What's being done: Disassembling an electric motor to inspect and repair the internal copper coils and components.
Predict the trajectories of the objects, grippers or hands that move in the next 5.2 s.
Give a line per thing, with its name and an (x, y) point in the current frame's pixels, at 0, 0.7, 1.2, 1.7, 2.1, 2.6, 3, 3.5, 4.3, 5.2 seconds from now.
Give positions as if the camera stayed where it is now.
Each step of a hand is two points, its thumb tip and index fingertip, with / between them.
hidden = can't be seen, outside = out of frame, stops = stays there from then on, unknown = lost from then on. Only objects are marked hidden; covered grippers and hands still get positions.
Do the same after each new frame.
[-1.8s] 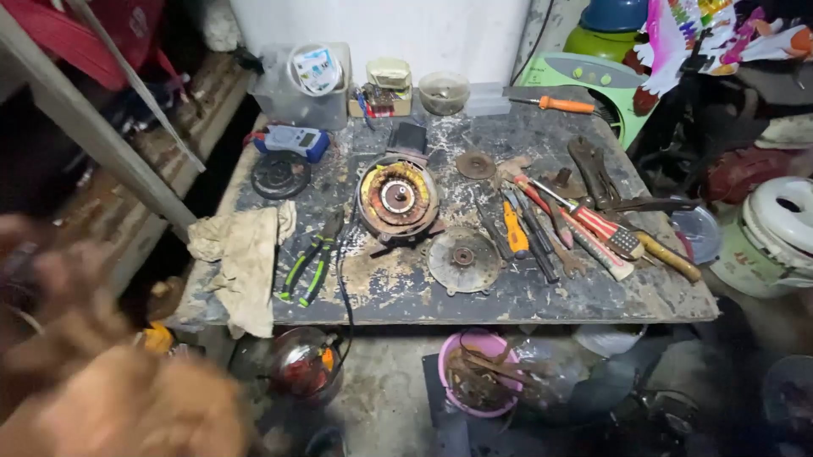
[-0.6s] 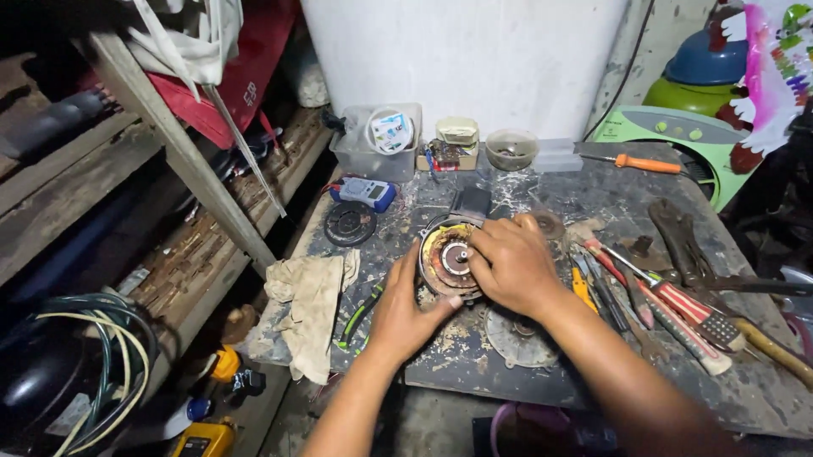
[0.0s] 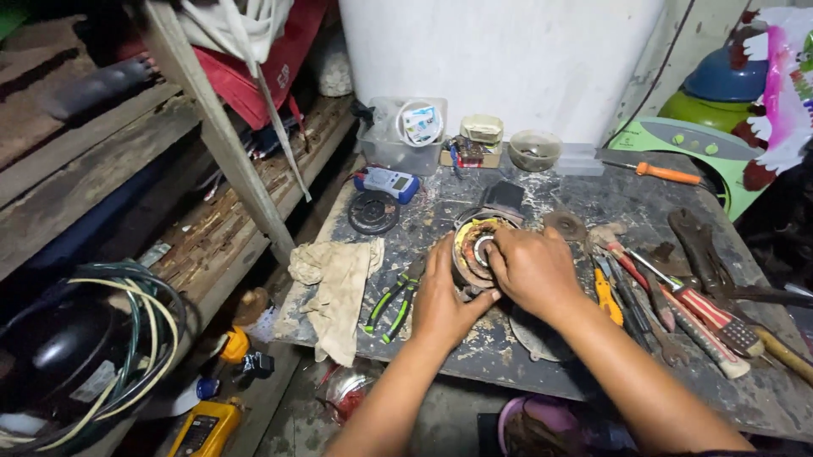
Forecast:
electric motor with copper coils: (483, 250) (480, 256) (499, 263) (512, 278) (505, 263) (509, 247) (539, 258) (539, 258) (539, 258) (521, 245)
blue perforated motor end cover: (539, 333) (539, 333) (539, 333) (539, 333) (539, 333) (550, 325) (570, 297) (567, 303) (514, 225) (506, 250)
left hand: (495, 298)/(453, 235) (490, 300)/(451, 236) (492, 279)/(455, 236) (494, 287)/(462, 240) (472, 251)/(451, 233) (459, 235)/(450, 235) (477, 261)/(454, 226) (513, 310)/(524, 289) (474, 223)/(478, 212) (479, 238)/(477, 206)
right hand: (492, 249)/(503, 255) (492, 249)/(506, 262) (504, 276)/(515, 287) (513, 296)/(523, 302) (565, 340)/(567, 298) (549, 374)/(541, 288) (573, 352)/(575, 256) (575, 346)/(565, 251) (552, 275)/(574, 195) (484, 292)/(533, 212)

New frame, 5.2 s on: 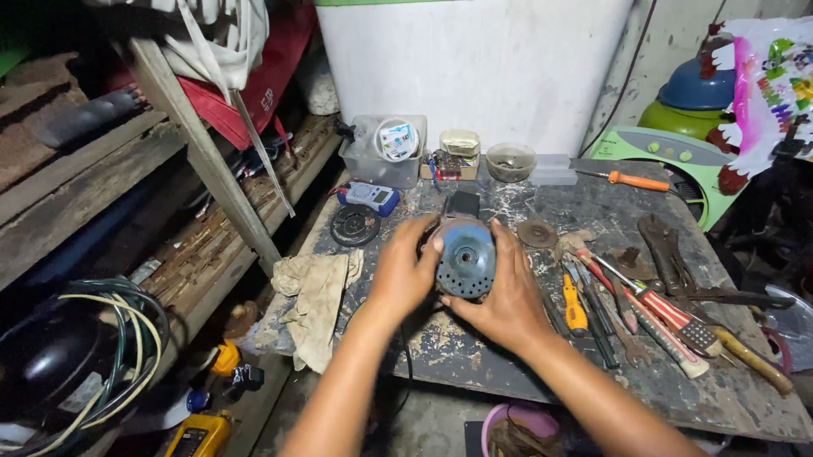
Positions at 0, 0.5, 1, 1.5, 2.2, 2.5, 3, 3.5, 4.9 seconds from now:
left hand: (440, 247)/(438, 217) (445, 275)/(429, 225) (448, 274)/(426, 225) (446, 271)/(426, 225) (418, 273)/(415, 248) (421, 288)/(417, 255) (395, 272)/(395, 246) (426, 267)/(423, 234) (432, 272)/(423, 242)
right hand: (450, 300)/(492, 222) (448, 292)/(490, 224) (450, 294)/(485, 226) (448, 294)/(486, 227) (440, 298)/(474, 227) (442, 299)/(472, 222) (434, 292)/(476, 225) (479, 298)/(479, 232) (482, 292)/(478, 234)

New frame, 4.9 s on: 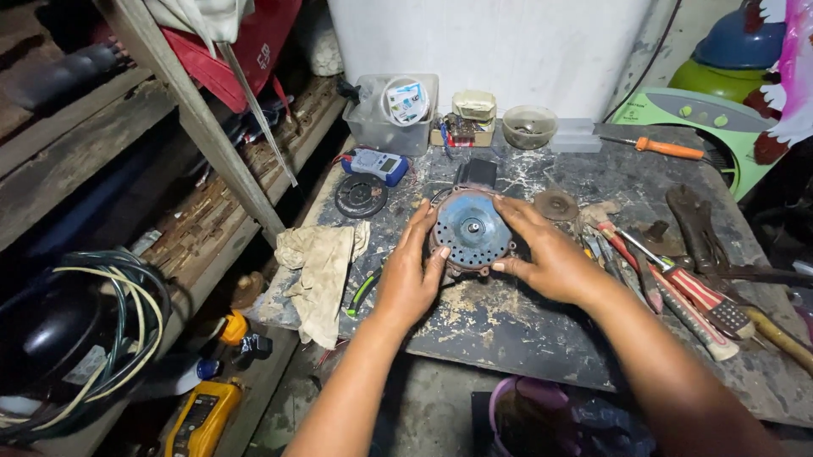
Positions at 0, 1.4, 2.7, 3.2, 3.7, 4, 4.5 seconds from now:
left hand: (444, 246)/(434, 213) (430, 234)/(431, 212) (440, 272)/(422, 218) (443, 271)/(418, 213) (435, 272)/(424, 219) (440, 275)/(424, 219) (452, 276)/(431, 258)
right hand: (497, 267)/(494, 203) (480, 274)/(499, 215) (490, 274)/(504, 219) (479, 272)/(505, 223) (475, 276)/(501, 248) stops

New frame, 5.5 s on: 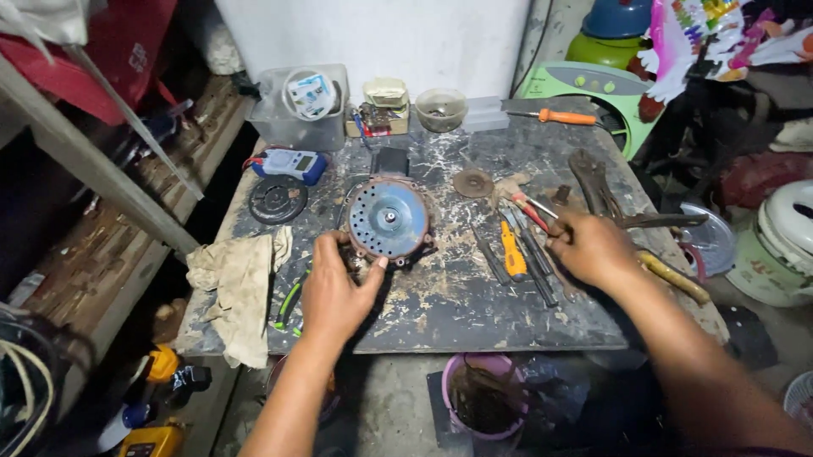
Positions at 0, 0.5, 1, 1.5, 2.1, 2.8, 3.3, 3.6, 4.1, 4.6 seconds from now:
blue perforated motor end cover: (387, 218) (388, 220) (398, 219) (398, 218) (401, 219) (482, 291) (468, 294) stops
left hand: (382, 264)/(345, 240) (393, 260)/(343, 213) (426, 254)/(379, 185) (425, 248)/(388, 168) (428, 247)/(393, 162) (506, 322)/(477, 227) (497, 319)/(465, 244) (500, 318)/(469, 248) (494, 322)/(469, 264) (485, 315)/(465, 269)
right hand: (559, 246)/(556, 240) (592, 236)/(592, 227) (586, 241)/(584, 226) (577, 246)/(578, 226) (559, 240)/(561, 223) (589, 240)/(590, 218) (621, 254)/(625, 251) (600, 258)/(605, 234) (571, 270)/(583, 272) (554, 273)/(570, 282)

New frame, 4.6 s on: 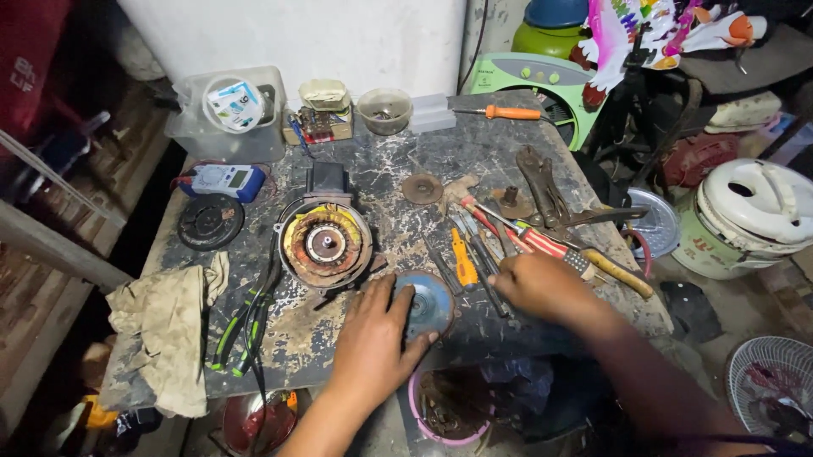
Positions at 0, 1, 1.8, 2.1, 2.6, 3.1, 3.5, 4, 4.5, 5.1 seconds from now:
green and black pliers: (250, 320) (250, 320) (250, 320) (250, 320) (250, 320) (250, 320) (250, 320) (250, 320) (247, 326) (232, 294)
left hand: (429, 335)/(405, 288) (408, 324)/(399, 290) (298, 320)/(303, 286) (302, 333)/(308, 292) (315, 315)/(321, 301) (306, 331)/(308, 298) (331, 338)/(319, 300) (264, 356)/(255, 332) (230, 344)/(218, 337) (219, 343)/(216, 325)
right hand: (499, 281)/(516, 288) (508, 292)/(512, 287) (508, 293)/(516, 288) (509, 293)/(515, 288) (518, 323)/(528, 316) (541, 433)/(539, 416) (582, 347)/(586, 307) (569, 334)/(569, 300) (385, 415)/(369, 391) (327, 399)/(318, 355)

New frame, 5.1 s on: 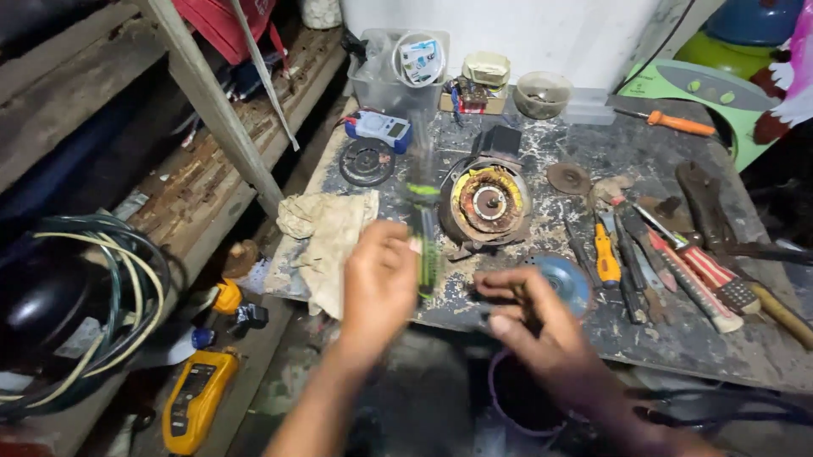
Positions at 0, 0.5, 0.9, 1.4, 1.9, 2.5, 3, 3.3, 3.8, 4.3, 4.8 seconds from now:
green and black pliers: (423, 216) (553, 258) (523, 233) (506, 238) (504, 236) (555, 247) (559, 290) (552, 252) (523, 240) (501, 238) (533, 260)
left hand: (405, 253)/(407, 237) (501, 300)/(499, 288) (475, 253)/(463, 247) (475, 254)/(466, 243) (473, 253)/(465, 244) (478, 248)/(465, 246) (465, 242)/(463, 248) (468, 248)/(464, 250) (466, 251)/(467, 250) stops
right hand: (496, 327)/(489, 289) (582, 296)/(579, 272) (581, 230)/(577, 210) (574, 222)/(573, 197) (560, 225)/(565, 210) (612, 262)/(615, 251) (605, 326)/(606, 304) (602, 264)/(605, 250) (576, 245)/(582, 226) (551, 228)/(565, 199) (579, 280)/(595, 281)

